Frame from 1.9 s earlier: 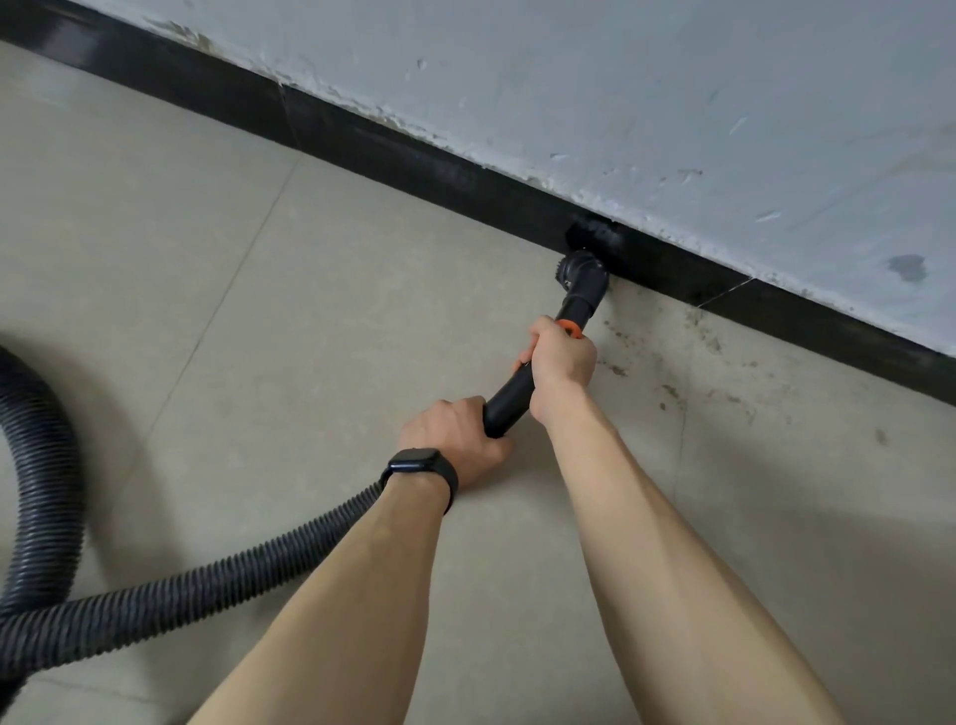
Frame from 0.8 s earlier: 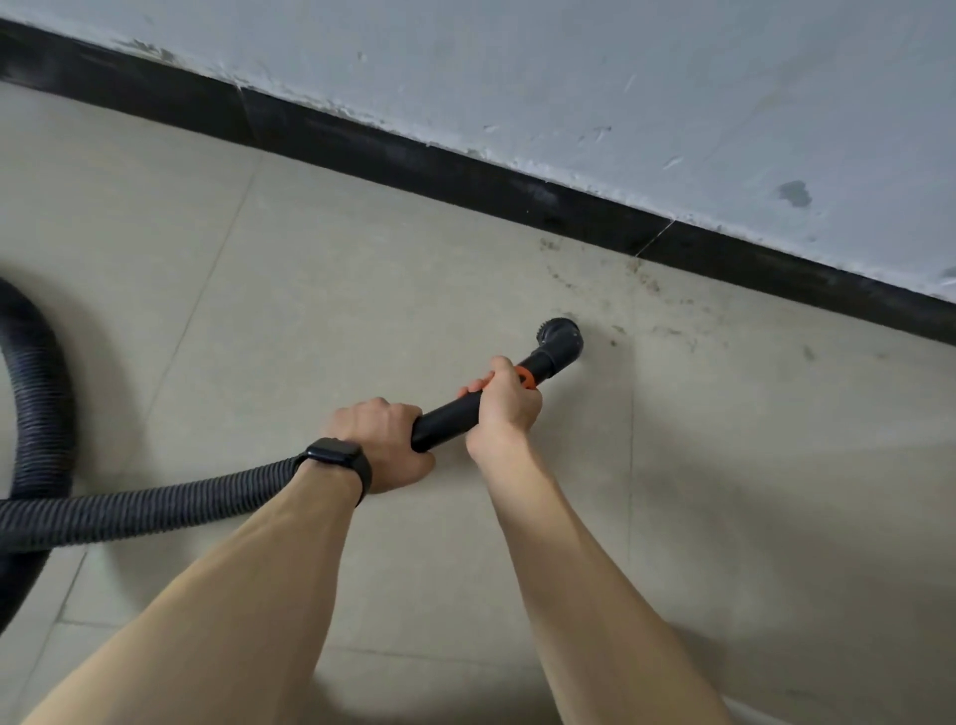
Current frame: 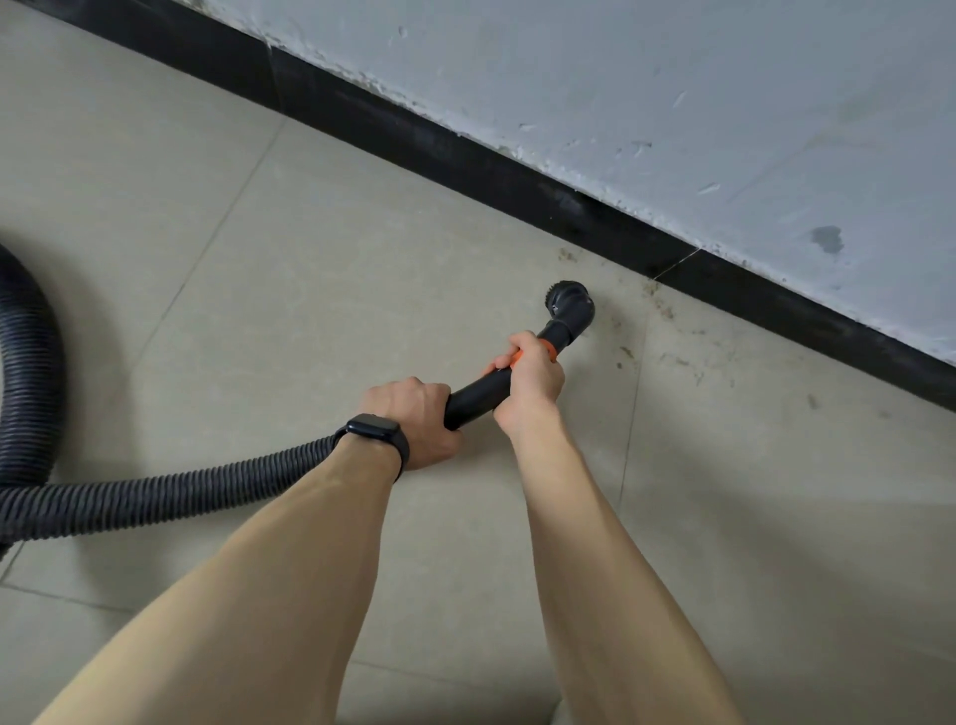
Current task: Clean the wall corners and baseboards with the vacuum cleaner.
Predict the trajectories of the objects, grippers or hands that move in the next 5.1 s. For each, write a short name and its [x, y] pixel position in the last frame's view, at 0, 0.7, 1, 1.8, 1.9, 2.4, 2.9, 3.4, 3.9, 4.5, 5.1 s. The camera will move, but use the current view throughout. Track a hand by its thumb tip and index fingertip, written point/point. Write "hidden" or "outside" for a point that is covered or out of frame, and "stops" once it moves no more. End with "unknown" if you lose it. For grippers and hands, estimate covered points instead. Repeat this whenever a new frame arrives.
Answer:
black vacuum hose with brush nozzle: [478, 396] [501, 358] [491, 342] [469, 415] [472, 426] [469, 418] [481, 399] [498, 370] [512, 344] [479, 343] [473, 423]
left hand: [448, 426]/[438, 417] [473, 385]/[464, 376] [467, 373]/[457, 366] [433, 442]/[427, 435] [434, 449]/[430, 441] [434, 446]/[426, 441] [450, 427]/[441, 421] [471, 393]/[462, 385] [490, 366]/[479, 348] [456, 365]/[449, 341] [456, 449]/[435, 415]
right hand: [502, 350]/[517, 359] [516, 311]/[530, 314] [507, 297]/[516, 296] [512, 370]/[523, 377] [518, 385]/[524, 392] [505, 378]/[517, 381] [511, 354]/[526, 357] [533, 313]/[537, 326] [548, 289]/[550, 298] [515, 284]/[518, 296] [539, 373]/[530, 390]

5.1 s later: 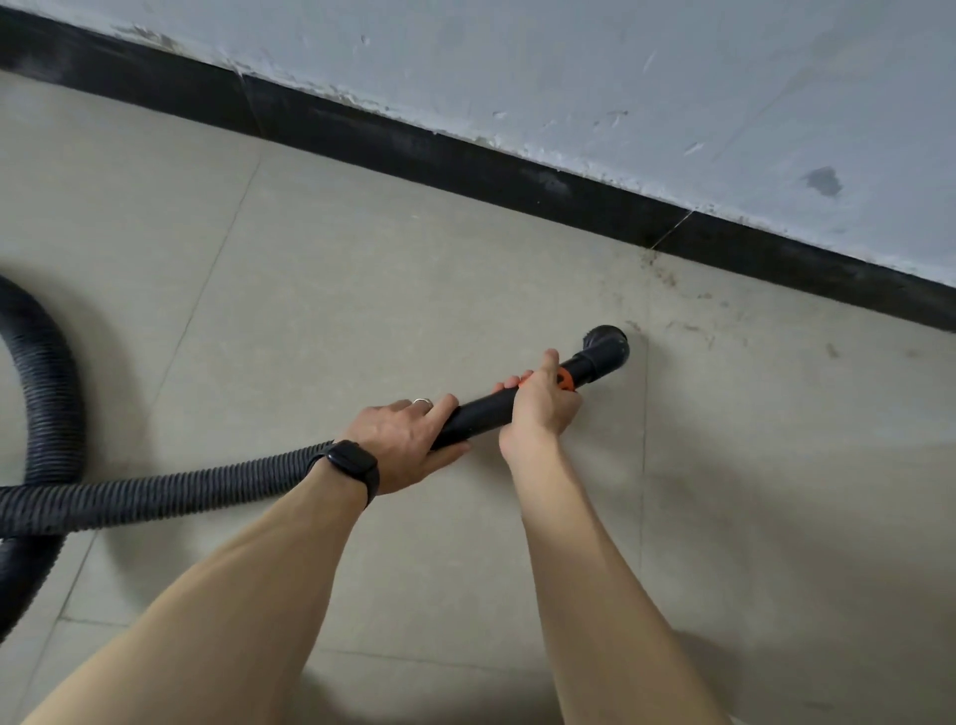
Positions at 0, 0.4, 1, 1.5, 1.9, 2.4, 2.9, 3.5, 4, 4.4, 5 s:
black vacuum hose with brush nozzle: [484, 414] [496, 397] [515, 372] [537, 346] [541, 332] [502, 339] [519, 433] [439, 453] [552, 443] [554, 416] [552, 387]
left hand: [470, 440]/[447, 411] [484, 422]/[458, 397] [505, 392]/[480, 372] [525, 367]/[502, 349] [532, 352]/[508, 337] [494, 366]/[468, 355] [497, 454]/[483, 421] [421, 485]/[410, 447] [534, 466]/[512, 433] [540, 441]/[518, 412] [543, 410]/[519, 388]
right hand: [543, 356]/[537, 374] [539, 343]/[540, 354] [549, 317]/[554, 328] [564, 291]/[567, 303] [566, 275]/[568, 287] [524, 279]/[530, 291] [579, 389]/[576, 403] [513, 400]/[508, 414] [599, 393]/[597, 411] [583, 357]/[590, 372] [578, 330]/[585, 342]

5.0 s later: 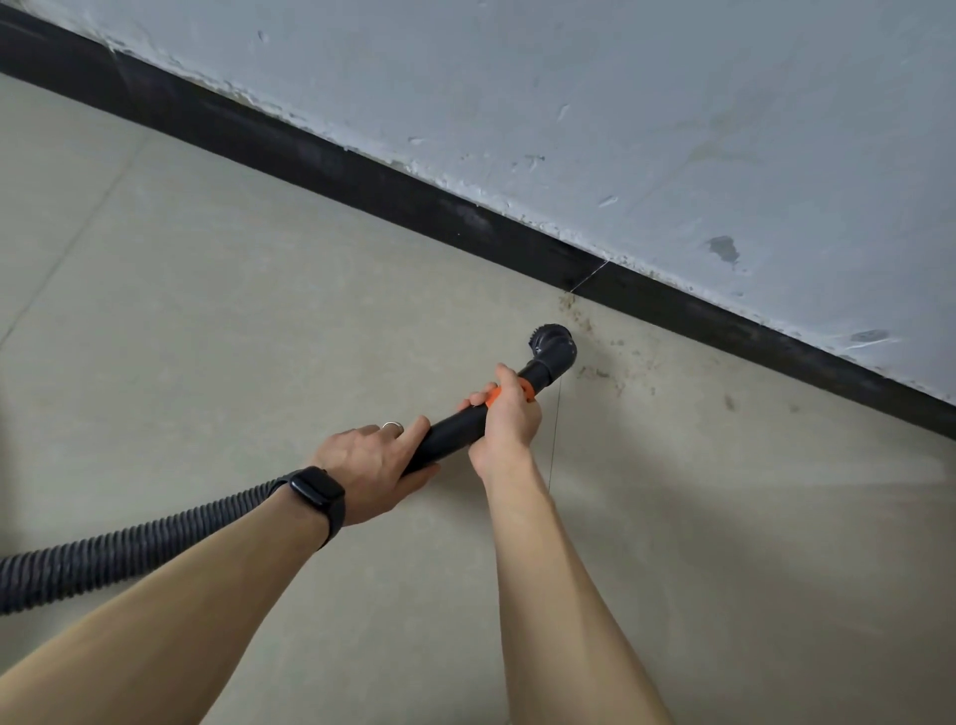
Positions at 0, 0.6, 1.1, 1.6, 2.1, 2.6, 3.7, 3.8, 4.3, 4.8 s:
black vacuum hose with brush nozzle: [453, 433] [469, 400] [428, 379] [450, 395] [566, 479] [568, 457] [508, 446] [506, 444] [511, 425] [508, 405]
left hand: [439, 460]/[416, 433] [459, 425]/[433, 408] [422, 408]/[393, 395] [433, 430]/[404, 406] [556, 516]/[529, 484] [566, 492]/[539, 463] [495, 476]/[478, 449] [493, 475]/[478, 449] [495, 451]/[478, 431] [496, 428]/[483, 408]
right hand: [487, 373]/[492, 387] [501, 342]/[509, 355] [451, 315]/[461, 326] [504, 332]/[504, 358] [613, 424]/[607, 439] [591, 406]/[598, 418] [534, 382]/[542, 389] [531, 383]/[539, 388] [535, 372]/[544, 375] [532, 350]/[539, 354]

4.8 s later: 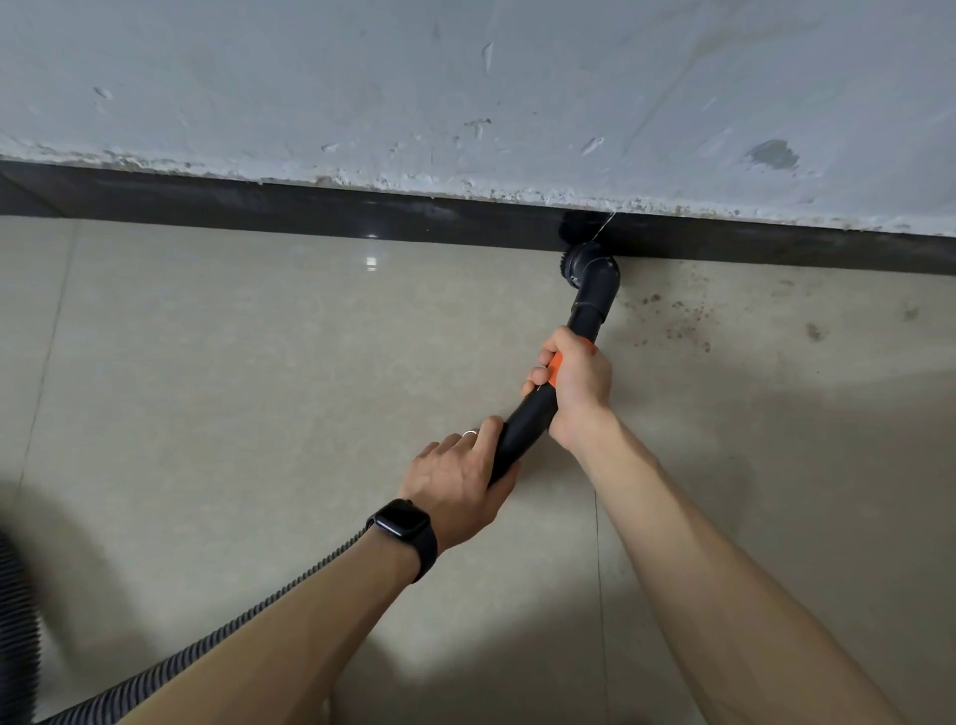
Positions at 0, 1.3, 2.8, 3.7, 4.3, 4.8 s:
black vacuum hose with brush nozzle: [524, 426] [533, 488] [504, 412] [554, 511] [564, 467] [571, 437]
left hand: [514, 459]/[496, 435] [498, 531]/[497, 496] [473, 458]/[468, 430] [509, 549]/[518, 514] [524, 507]/[526, 476] [530, 478]/[532, 450]
right hand: [540, 352]/[549, 355] [567, 409]/[577, 411] [527, 324]/[536, 335] [600, 429]/[606, 450] [601, 380]/[607, 401] [602, 351]/[607, 371]

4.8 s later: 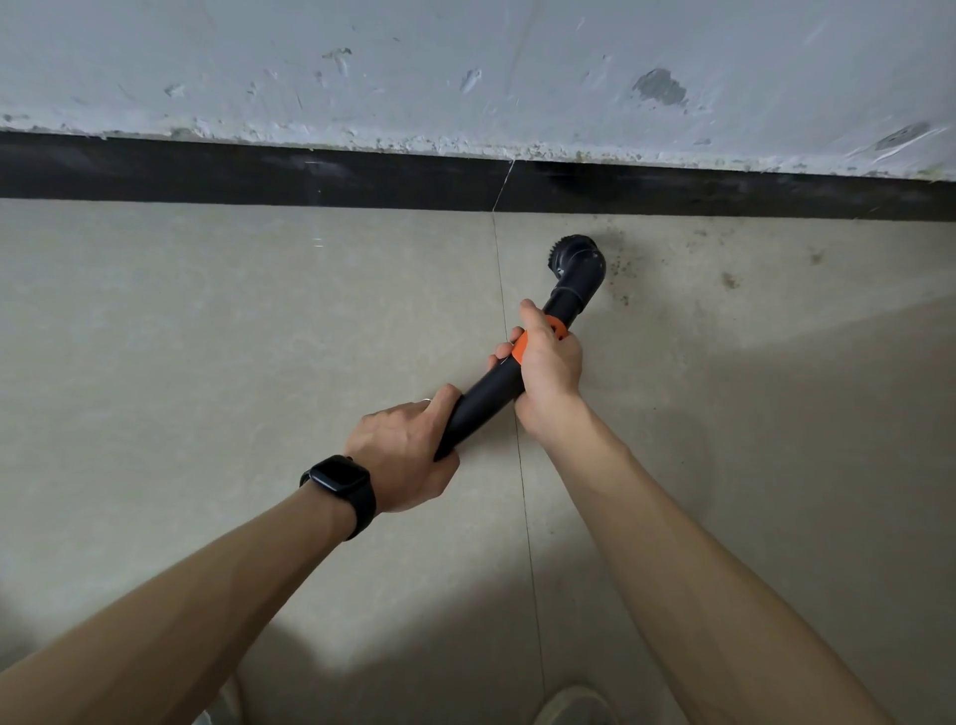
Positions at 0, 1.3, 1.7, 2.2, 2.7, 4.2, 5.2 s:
black vacuum hose with brush nozzle: [485, 399] [430, 448] [491, 472] [505, 428] [515, 400] [505, 499] [566, 457]
left hand: [446, 445]/[444, 415] [390, 493]/[394, 456] [450, 511]/[453, 477] [460, 470]/[463, 437] [469, 439]/[471, 410] [447, 529]/[463, 503] [510, 491]/[521, 466]
right hand: [512, 308]/[520, 328] [479, 355]/[484, 378] [543, 383]/[546, 404] [547, 339]/[551, 364] [554, 313]/[558, 335] [567, 425]/[565, 443] [626, 388]/[618, 402]

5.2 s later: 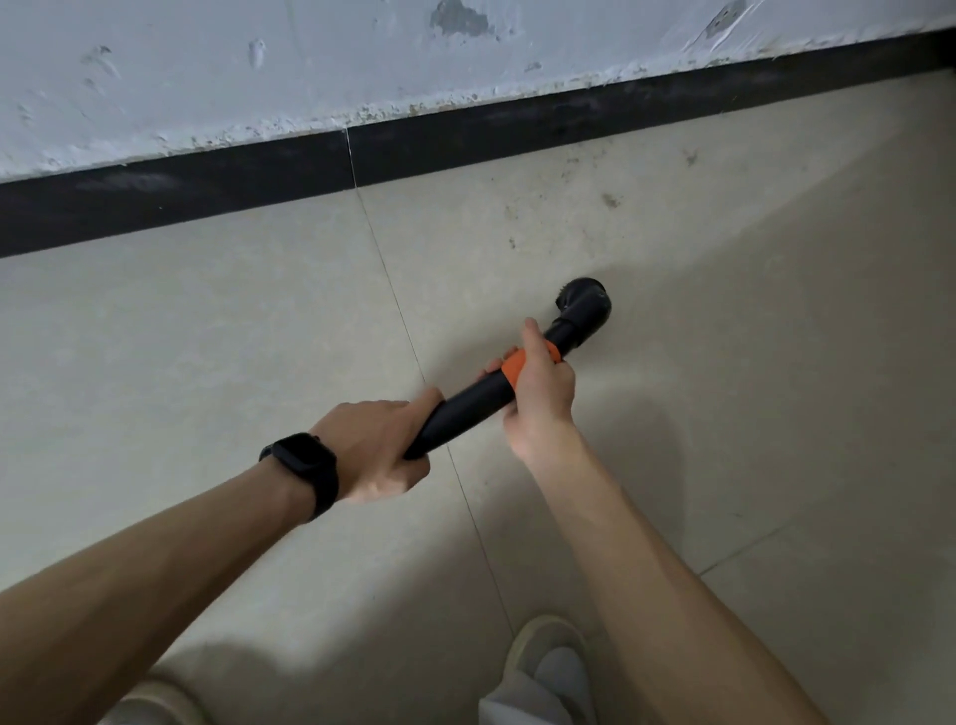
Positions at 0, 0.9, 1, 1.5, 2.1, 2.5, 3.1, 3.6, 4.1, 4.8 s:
black vacuum hose with brush nozzle: [471, 407] [526, 355] [500, 365] [449, 363] [454, 330] [448, 303] [310, 328] [423, 326] [549, 353] [472, 290]
left hand: [421, 452]/[424, 426] [488, 408]/[480, 377] [464, 416]/[455, 387] [410, 412]/[400, 390] [422, 377]/[410, 355] [416, 359]/[407, 331] [285, 384]/[265, 361] [372, 387]/[362, 350] [512, 410]/[497, 363] [464, 351]/[442, 310]
right hand: [513, 326]/[515, 342] [544, 279]/[551, 293] [518, 287]/[527, 302] [460, 285]/[470, 301] [462, 251]/[469, 260] [452, 227]/[460, 236] [321, 235]/[337, 258] [454, 258]/[460, 269] [558, 302]/[566, 301] [480, 230]/[490, 230]

